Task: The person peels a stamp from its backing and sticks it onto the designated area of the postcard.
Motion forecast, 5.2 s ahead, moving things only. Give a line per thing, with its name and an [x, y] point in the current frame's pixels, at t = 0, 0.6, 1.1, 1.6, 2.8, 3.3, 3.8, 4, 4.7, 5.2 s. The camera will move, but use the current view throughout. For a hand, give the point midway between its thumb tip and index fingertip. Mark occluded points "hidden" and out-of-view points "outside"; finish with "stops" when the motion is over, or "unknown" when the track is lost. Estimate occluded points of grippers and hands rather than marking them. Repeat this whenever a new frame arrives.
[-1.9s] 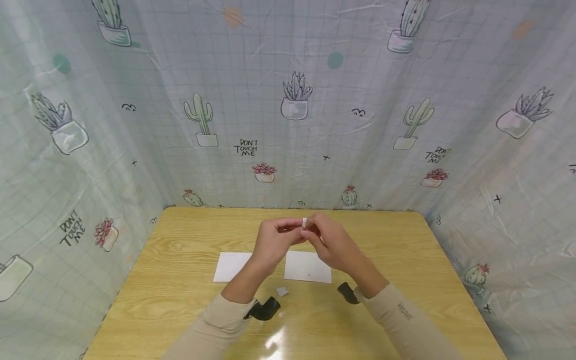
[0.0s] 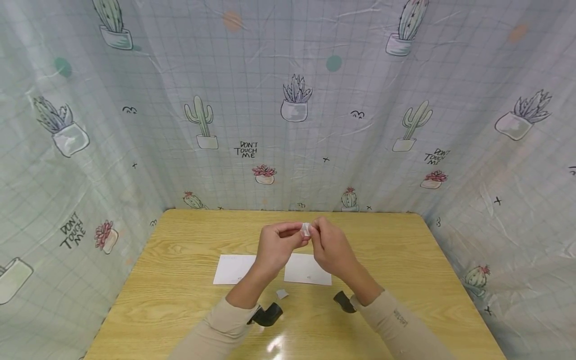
white stamp backing paper: [307, 228] [310, 229] [315, 229] [326, 226] [363, 252] [367, 263] [366, 280] hidden hidden hidden
right hand: [309, 232] [313, 231] [318, 230] [328, 229] [365, 258] [371, 271] [371, 279] [361, 271] [317, 243] [311, 245]

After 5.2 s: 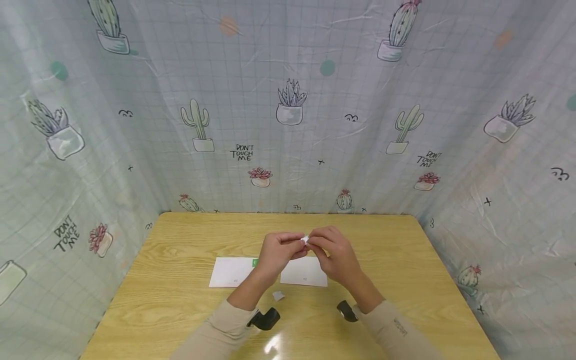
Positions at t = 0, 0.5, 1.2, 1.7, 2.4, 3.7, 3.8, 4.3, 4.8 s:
left hand: [303, 239] [305, 240] [306, 245] [303, 241] [302, 240] [288, 263] [287, 265] [287, 271] [287, 273]

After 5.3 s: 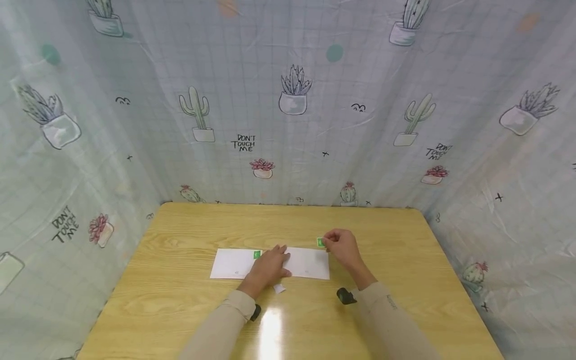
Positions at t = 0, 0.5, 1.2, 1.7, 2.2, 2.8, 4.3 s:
green postage stamp: [321, 242] [323, 248] [325, 255] stops
right hand: [321, 242] [325, 247] [325, 254] [324, 254] [324, 254] [325, 255] [323, 260]

